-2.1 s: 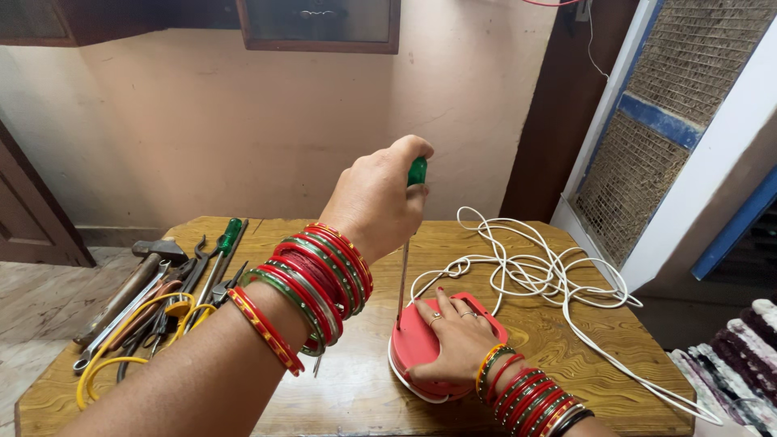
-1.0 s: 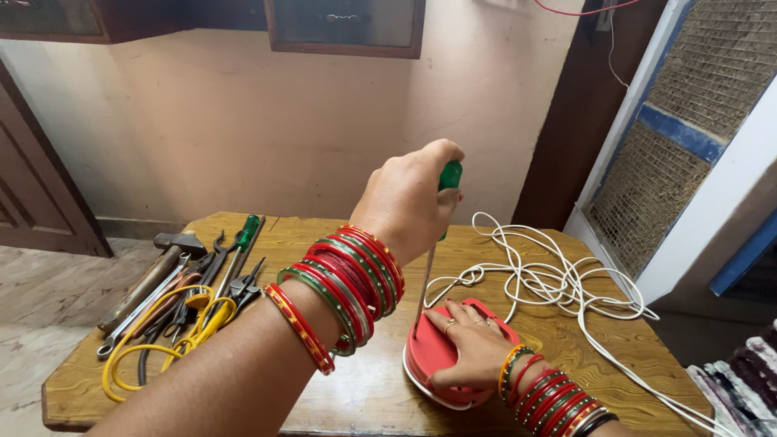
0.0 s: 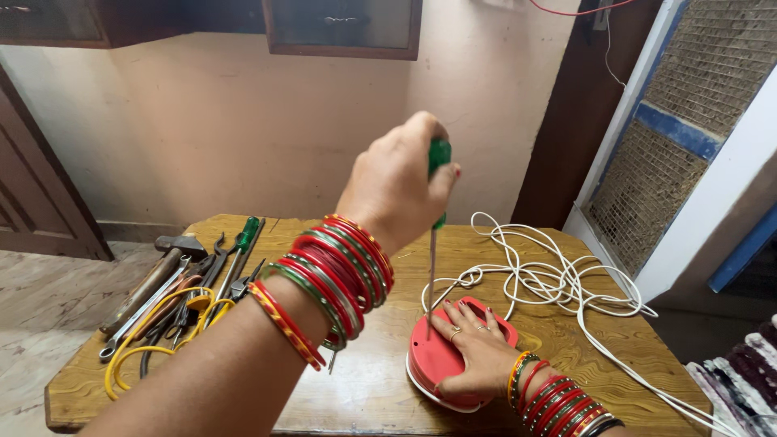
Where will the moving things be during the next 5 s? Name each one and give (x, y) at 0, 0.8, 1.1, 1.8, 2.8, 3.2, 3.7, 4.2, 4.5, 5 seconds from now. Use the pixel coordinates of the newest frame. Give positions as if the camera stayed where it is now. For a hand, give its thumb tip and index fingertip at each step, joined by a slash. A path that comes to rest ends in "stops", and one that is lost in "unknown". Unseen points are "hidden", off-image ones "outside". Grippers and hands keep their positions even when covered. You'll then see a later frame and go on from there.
long green-handled screwdriver: (435, 233) (363, 245) (363, 247) (402, 244) (399, 291) (389, 317) (404, 324) stops
red extension cord reel: (459, 350) (462, 352) (466, 353) (463, 353) (469, 357) (466, 356) (469, 361) (472, 360) (473, 355) (467, 307)
left hand: (456, 163)/(435, 140) (380, 172)/(366, 149) (383, 176)/(369, 154) (406, 171)/(394, 151) (409, 218)/(394, 211) (397, 257)/(386, 254) (410, 273)/(392, 267) (444, 350)/(426, 347) (445, 343)/(432, 354) (434, 300)/(431, 310)
right hand: (444, 390)/(436, 313) (433, 376)/(438, 301) (440, 375)/(441, 303) (446, 397)/(433, 316) (438, 386)/(463, 319) (432, 392)/(459, 321) (439, 398)/(464, 325) (501, 358)/(511, 336) (499, 362)/(513, 334) (510, 307)/(520, 289)

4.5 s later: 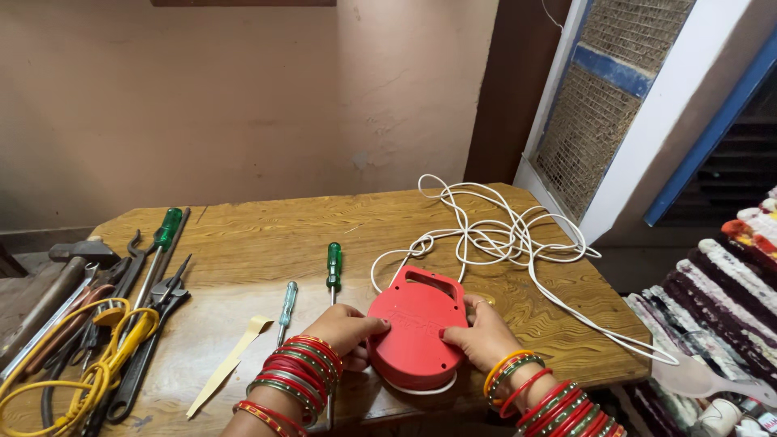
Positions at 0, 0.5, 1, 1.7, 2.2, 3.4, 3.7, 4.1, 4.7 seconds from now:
red extension cord reel: (418, 328) (405, 282) (361, 254) (396, 306) (404, 322) (397, 323) stops
left hand: (386, 322)/(376, 335) (368, 282)/(367, 292) (320, 255)/(323, 267) (363, 308)/(367, 321) (373, 327)/(365, 346) (324, 304)/(316, 319) (276, 289)/(268, 298) (295, 300)/(284, 303) (337, 312)/(324, 320)
right hand: (444, 331)/(456, 300) (448, 275)/(458, 254) (394, 350)/(385, 338) (493, 302)/(487, 295) (477, 296)/(473, 282) (395, 389)/(413, 291) (390, 370)/(409, 294) stops

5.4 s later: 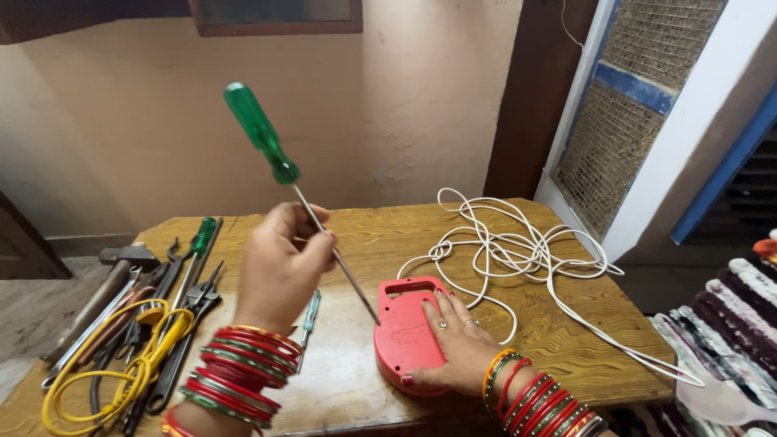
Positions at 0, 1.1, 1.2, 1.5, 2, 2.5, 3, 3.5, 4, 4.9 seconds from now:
long green-handled screwdriver: (306, 206) (381, 258) (387, 262) (394, 269) (392, 276) (397, 274) (398, 275) (413, 270) (450, 261) (469, 251)
red extension cord reel: (414, 333) (417, 334) (419, 333) (418, 335) (417, 334) (417, 333) (418, 333) (425, 324) (434, 321) (438, 321)
left hand: (330, 231)/(327, 220) (395, 276)/(387, 276) (399, 277)/(390, 274) (400, 282)/(394, 268) (403, 288)/(396, 272) (405, 265)/(396, 282) (406, 264)/(399, 229) (413, 256)/(401, 227) (437, 244)/(424, 218) (432, 258)/(423, 242)
right hand: (407, 378)/(429, 300) (408, 377)/(432, 299) (409, 377)/(434, 300) (411, 378)/(434, 300) (408, 378)/(431, 299) (409, 377)/(433, 299) (409, 377)/(432, 299) (417, 368)/(443, 292) (425, 367)/(453, 290) (426, 366)/(458, 294)

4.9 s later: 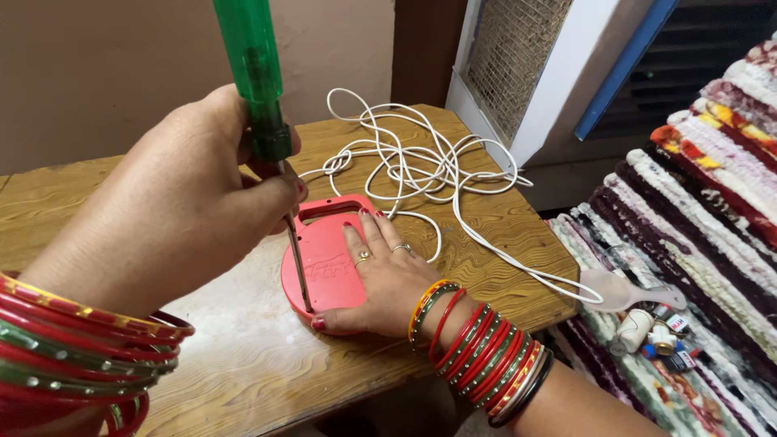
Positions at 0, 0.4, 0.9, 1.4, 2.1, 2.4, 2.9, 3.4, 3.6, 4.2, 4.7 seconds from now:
long green-handled screwdriver: (279, 170) (279, 177) (266, 163) (256, 191) (259, 194) (245, 202) (241, 204) (250, 201) (254, 198) (262, 195) (262, 199)
left hand: (289, 186)/(274, 161) (306, 169)/(272, 180) (320, 128)/(250, 102) (278, 166)/(279, 109) (302, 120)/outside (251, 105)/outside (258, 74)/outside (278, 49)/(215, 28) (280, 57)/outside (302, 61)/(241, 48) (282, 86)/(224, 3)

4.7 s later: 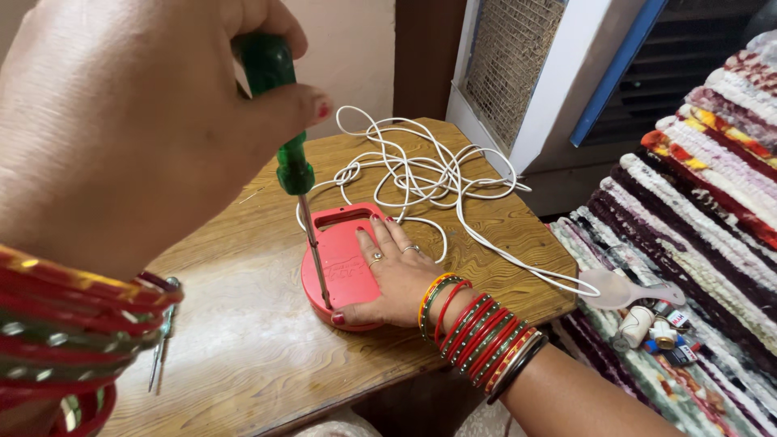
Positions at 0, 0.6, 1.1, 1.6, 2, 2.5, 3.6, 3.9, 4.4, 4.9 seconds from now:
long green-handled screwdriver: (301, 198) (282, 206) (269, 210) (255, 218) (269, 216) (271, 215) (269, 213) (273, 208) (270, 208) (265, 210)
left hand: (318, 113)/(277, 57) (294, 96)/(282, 58) (287, 98)/(232, 53) (270, 107)/(223, 53) (233, 132)/(254, 49) (266, 95)/(250, 36) (285, 103)/(248, 30) (281, 116)/(268, 50) (272, 115)/(277, 62) (278, 115)/(262, 38)

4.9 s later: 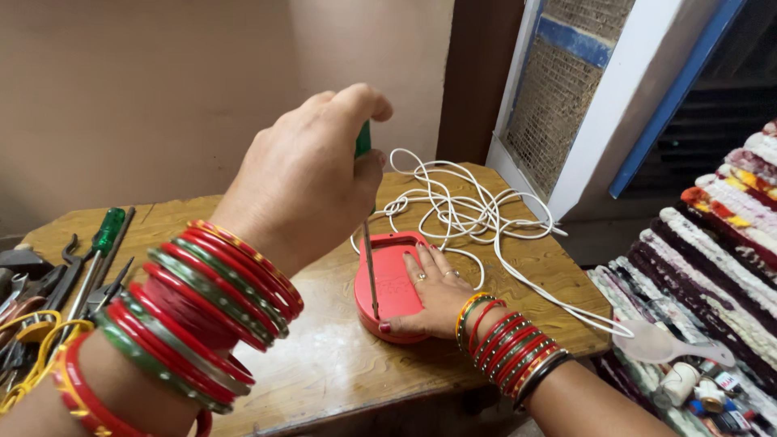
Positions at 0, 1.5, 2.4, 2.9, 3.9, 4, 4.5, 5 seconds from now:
long green-handled screwdriver: (365, 222) (374, 225) (373, 218) (375, 216) (376, 206) (378, 205) (378, 197) (378, 189)
red extension cord reel: (395, 285) (395, 285) (393, 284) (393, 284) (385, 277) (387, 275) (398, 262) (411, 248)
left hand: (383, 155)/(379, 105) (391, 156)/(395, 118) (401, 152)/(361, 125) (392, 154)/(361, 99) (386, 134)/(374, 89) (391, 137)/(371, 95) (322, 216)/(316, 177) (374, 137)/(353, 88)
right hand: (387, 329)/(412, 253) (386, 329)/(412, 253) (383, 327)/(408, 252) (381, 328)/(409, 253) (389, 315)/(398, 250) (388, 311)/(398, 246) (400, 304)/(420, 236) (393, 308)/(422, 236)

